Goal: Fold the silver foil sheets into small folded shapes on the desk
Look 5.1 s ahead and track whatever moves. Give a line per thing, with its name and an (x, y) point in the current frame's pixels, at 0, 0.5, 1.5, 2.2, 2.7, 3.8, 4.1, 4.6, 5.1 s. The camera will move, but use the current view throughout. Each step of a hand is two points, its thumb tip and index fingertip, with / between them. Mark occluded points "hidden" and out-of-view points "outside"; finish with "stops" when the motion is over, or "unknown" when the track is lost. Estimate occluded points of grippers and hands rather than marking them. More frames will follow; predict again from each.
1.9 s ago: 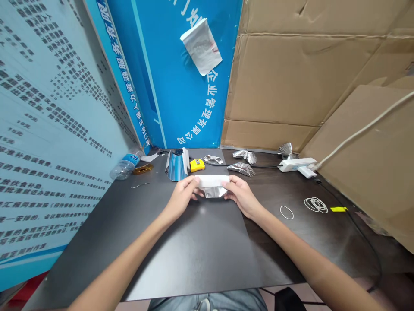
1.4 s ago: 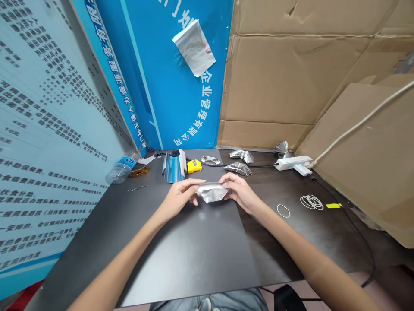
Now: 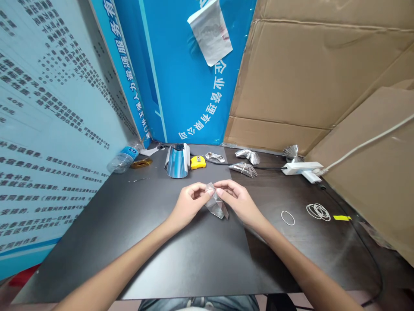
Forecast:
silver foil sheet: (216, 202) (218, 208) (220, 211) (215, 206) (216, 207) (209, 195) (208, 195) (210, 201) (221, 217)
left hand: (214, 191)/(212, 194) (218, 196)/(217, 201) (219, 195)/(219, 204) (216, 192)/(215, 199) (215, 192)/(212, 200) (204, 181)/(204, 189) (204, 181)/(204, 187) (209, 185)/(208, 191) (221, 199)/(221, 206)
right hand: (216, 192)/(213, 190) (217, 190)/(215, 193) (217, 189)/(218, 196) (215, 195)/(217, 200) (215, 195)/(217, 200) (217, 195)/(218, 204) (216, 196)/(218, 204) (226, 186)/(222, 184) (219, 192)/(220, 194)

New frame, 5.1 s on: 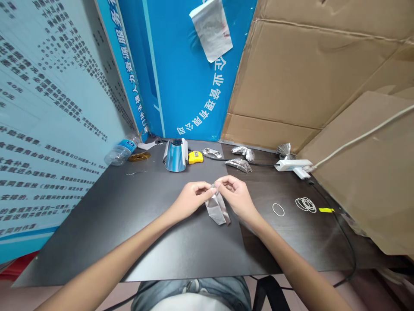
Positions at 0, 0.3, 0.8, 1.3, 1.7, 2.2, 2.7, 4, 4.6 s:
left hand: (218, 190)/(217, 197) (214, 185)/(211, 199) (214, 186)/(213, 196) (212, 185)/(214, 194) (212, 186)/(214, 195) (211, 185)/(215, 193) (212, 184)/(217, 193) (215, 188)/(216, 193) (214, 188)/(211, 194)

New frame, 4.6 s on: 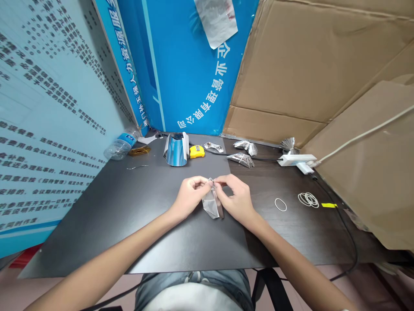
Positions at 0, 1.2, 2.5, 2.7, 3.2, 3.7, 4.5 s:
silver foil sheet: (212, 200) (215, 202) (210, 203) (210, 202) (211, 183) (216, 173) (213, 171)
left hand: (216, 183)/(212, 189) (218, 185)/(216, 190) (216, 186)/(215, 191) (217, 185)/(214, 190) (204, 172)/(211, 171) (216, 183)/(212, 185) (217, 183)/(215, 186)
right hand: (218, 185)/(214, 186) (221, 187)/(214, 190) (214, 185)/(216, 188) (214, 183)/(216, 186) (217, 180)/(220, 187) (220, 176)/(221, 177) (217, 182)/(224, 172)

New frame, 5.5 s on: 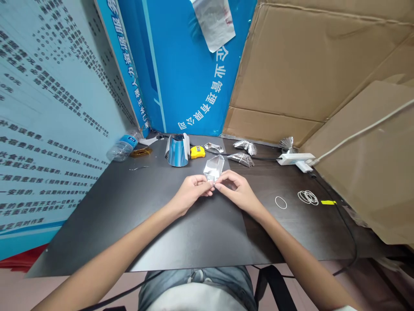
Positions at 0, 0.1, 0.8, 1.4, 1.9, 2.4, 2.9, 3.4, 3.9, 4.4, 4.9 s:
left hand: (218, 182)/(213, 189) (218, 182)/(214, 188) (217, 185)/(216, 186) (217, 184)/(216, 189) (218, 187)/(216, 190) (214, 185)/(213, 188) (215, 182)/(212, 177) (217, 183)/(213, 180) (206, 176)/(205, 177) (203, 182)/(205, 179) (200, 168)/(197, 164)
right hand: (216, 185)/(216, 185) (216, 185)/(217, 184) (215, 183)/(217, 183) (214, 183)/(217, 184) (214, 183)/(217, 184) (214, 182)/(217, 180) (214, 181)/(214, 182) (216, 180)/(217, 184) (217, 179)/(219, 174) (229, 176)/(230, 169) (233, 172)/(229, 171)

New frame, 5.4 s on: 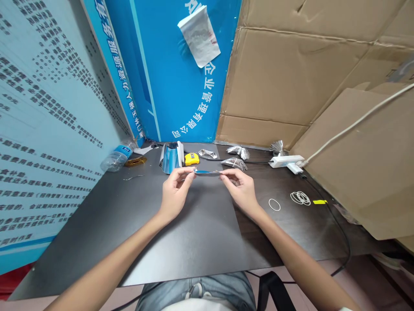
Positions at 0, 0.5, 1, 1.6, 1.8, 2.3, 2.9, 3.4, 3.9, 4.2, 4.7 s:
silver foil sheet: (208, 172) (207, 174) (207, 172) (205, 173) (209, 173) (207, 176) (204, 199) (202, 198) stops
left hand: (194, 175)/(192, 172) (197, 175)/(197, 172) (196, 172)/(197, 169) (195, 174)/(194, 172) (197, 176)/(199, 173) (196, 175)/(198, 176) (188, 204)/(197, 202) (185, 206)/(195, 203) (185, 204)/(190, 204) (186, 201)/(190, 201) (186, 204)/(189, 205)
right hand: (222, 177)/(220, 175) (220, 176)/(222, 172) (222, 177)/(222, 174) (219, 176)/(219, 175) (223, 173)/(223, 172) (219, 178)/(221, 176) (217, 204)/(211, 205) (216, 203)/(212, 204) (215, 205)/(212, 202) (215, 209)/(212, 203) (215, 203)/(210, 205)

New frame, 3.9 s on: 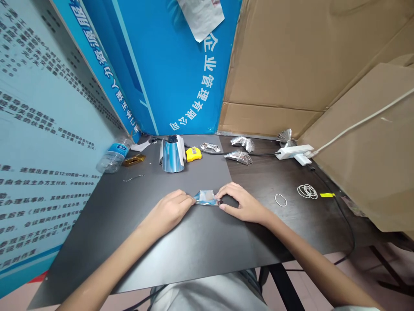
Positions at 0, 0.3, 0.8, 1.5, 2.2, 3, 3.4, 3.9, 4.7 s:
silver foil sheet: (206, 198) (205, 199) (205, 200) (205, 199) (207, 198) (204, 194) (207, 190) (206, 188) (223, 176)
left hand: (190, 205)/(195, 204) (190, 203)/(194, 202) (191, 206)/(193, 206) (191, 201)/(190, 206) (199, 194)/(195, 190) (199, 187)/(195, 189) (199, 191)/(204, 182) (193, 192)/(201, 188) (210, 185)/(218, 181)
right hand: (220, 206)/(217, 203) (221, 209)/(218, 203) (220, 204)/(215, 206) (219, 200)/(223, 203) (221, 201)/(222, 204) (217, 196)/(214, 196) (216, 190)/(213, 192) (218, 191)/(211, 191) (234, 172)/(230, 174)

